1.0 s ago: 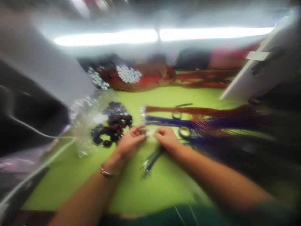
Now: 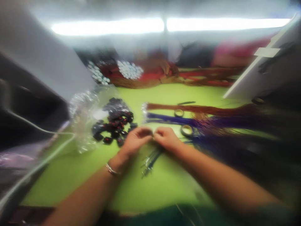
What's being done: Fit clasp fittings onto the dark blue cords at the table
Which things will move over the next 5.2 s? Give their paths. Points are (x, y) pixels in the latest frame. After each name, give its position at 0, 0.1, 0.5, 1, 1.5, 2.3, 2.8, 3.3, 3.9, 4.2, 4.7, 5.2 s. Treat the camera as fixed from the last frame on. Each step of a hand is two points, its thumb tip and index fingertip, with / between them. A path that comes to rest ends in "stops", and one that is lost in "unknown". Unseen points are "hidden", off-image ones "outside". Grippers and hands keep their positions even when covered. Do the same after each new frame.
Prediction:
small black plastic fitting: (150, 133) (149, 133) (151, 134) (154, 139) (154, 138) (151, 134) (151, 135) (150, 134) (150, 134) (152, 136) (149, 131) (149, 131)
dark cord with metal tip: (155, 135) (154, 135) (156, 136) (162, 142) (161, 143) hidden hidden hidden hidden hidden (159, 134) (159, 135)
dark blue cord with metal tip: hidden hidden hidden hidden (150, 117) (157, 134) (157, 135) (158, 132) (158, 133) (157, 135) hidden hidden
left hand: (153, 138)/(151, 130) (152, 137)/(151, 129) (154, 139)/(153, 132) (157, 144)/(158, 138) (156, 144)/(159, 138) (153, 137)/(152, 129) (154, 138)/(153, 131) (152, 137)/(151, 130) (152, 137)/(152, 130) (154, 140)/(153, 132) (153, 133)/(152, 127) (153, 134)/(152, 128)
right hand: (156, 136)/(158, 140) (156, 134)/(158, 139) (157, 137)/(159, 140) (159, 124)/(156, 126) (153, 120)/(152, 121) (159, 134)/(159, 139) (158, 135)/(159, 139) (160, 134)/(159, 136) (159, 134)/(160, 137) (158, 136)/(159, 140) (163, 111)/(162, 113) (166, 103)/(166, 103)

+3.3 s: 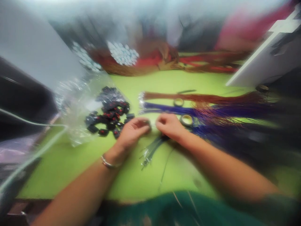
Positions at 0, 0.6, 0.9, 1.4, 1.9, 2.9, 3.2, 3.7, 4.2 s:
brown cord with metal tip: hidden hidden hidden (160, 95) (163, 92) (152, 112) (157, 119) (156, 120) (154, 123)
right hand: (158, 124)/(157, 127) (158, 124)/(158, 128) (156, 126)/(157, 130) (161, 101)/(160, 102) (165, 91)/(164, 92) (152, 112)/(150, 114) (157, 119)/(155, 120) (156, 122)/(154, 123) (155, 124)/(157, 126)

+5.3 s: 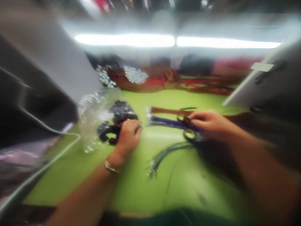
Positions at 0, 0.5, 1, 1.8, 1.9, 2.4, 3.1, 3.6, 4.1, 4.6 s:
small black plastic fitting: hidden hidden (145, 130) (151, 132) (152, 133) (153, 134) (154, 137) (153, 135) (155, 138) (156, 142)
left hand: (144, 129)/(145, 124) (143, 132)/(143, 131) (147, 127)/(148, 123) (153, 135)/(154, 128) (154, 135)/(155, 128) (154, 137)/(155, 130) (156, 140)/(156, 133) (155, 137)/(153, 131) (157, 141)/(157, 135) (158, 146)/(159, 140)
right hand: (191, 121)/(188, 123) (251, 132)/(243, 135) (171, 189)/(174, 190) (161, 135)/(160, 138) (161, 135)/(160, 139) (161, 137)/(164, 142) (159, 138)/(162, 143) (160, 137)/(161, 141) (161, 139)/(160, 141) (155, 123)/(155, 125)

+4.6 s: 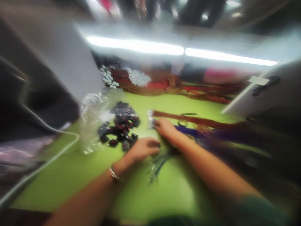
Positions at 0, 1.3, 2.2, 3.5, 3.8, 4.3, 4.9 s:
small black plastic fitting: (157, 146) (154, 139) (156, 141) (154, 142) (154, 142) (156, 139) (155, 139)
dark blue cord with metal tip: (156, 124) (160, 140) (161, 141) hidden hidden hidden hidden
brown cord with metal tip: hidden hidden hidden (165, 112) (176, 106) (165, 129) (161, 139)
left hand: (159, 150)/(160, 144) (157, 142)/(157, 135) (158, 142)/(157, 137) (157, 141)/(155, 137) (157, 141)/(155, 137) (158, 141)/(157, 136) (158, 141)/(157, 136)
right hand: (156, 126)/(156, 128) (160, 141)/(160, 143) (162, 143)/(161, 146) (166, 111)/(164, 112) (177, 104)/(174, 105) (167, 131)/(165, 133) (162, 139)/(163, 142)

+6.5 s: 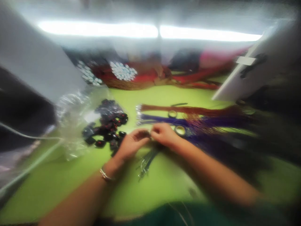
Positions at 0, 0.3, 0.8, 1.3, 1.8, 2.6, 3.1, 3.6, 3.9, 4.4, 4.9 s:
small black plastic fitting: (148, 134) (194, 104) hidden hidden hidden hidden hidden hidden hidden hidden hidden
small black plastic fitting: hidden hidden hidden hidden (122, 135) (141, 138) stops
brown cord with metal tip: (153, 133) (204, 108) hidden hidden hidden hidden hidden hidden hidden hidden hidden
left hand: (150, 139)/(149, 130) (141, 132)/(141, 127) (123, 122)/(124, 120) (119, 134)/(118, 137) (123, 140)/(122, 142) (144, 137)/(146, 135) (144, 135)/(145, 136) (142, 133)/(147, 129) stops
right hand: (153, 133)/(152, 137) (201, 107)/(196, 106) (224, 133)/(222, 128) (147, 156)/(149, 157) (147, 139)/(148, 141) (148, 139)/(149, 143) (148, 143)/(150, 146) (151, 137)/(152, 142) (150, 138)/(153, 143) stops

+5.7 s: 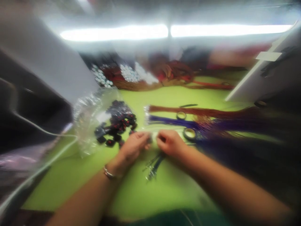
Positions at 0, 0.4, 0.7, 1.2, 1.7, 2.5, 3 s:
small black plastic fitting: (150, 139) (152, 142) (150, 149) (150, 153) (149, 140) (149, 140) (152, 140)
dark cord with metal tip: (158, 138) (156, 141) (155, 148) hidden hidden hidden hidden
dark blue cord with metal tip: hidden hidden hidden (150, 123) (155, 124) (159, 135) (158, 139)
left hand: (152, 134)/(151, 139) (153, 138)/(153, 142) (151, 146)/(151, 147) (151, 154)/(153, 155) (151, 141)/(153, 140) (150, 135)/(152, 134) (153, 137)/(154, 135)
right hand: (159, 139)/(160, 143) (158, 140)/(160, 145) (157, 148)/(160, 152) (152, 129)/(154, 132) (156, 127)/(156, 129) (160, 136)/(161, 139) (159, 140)/(161, 142)

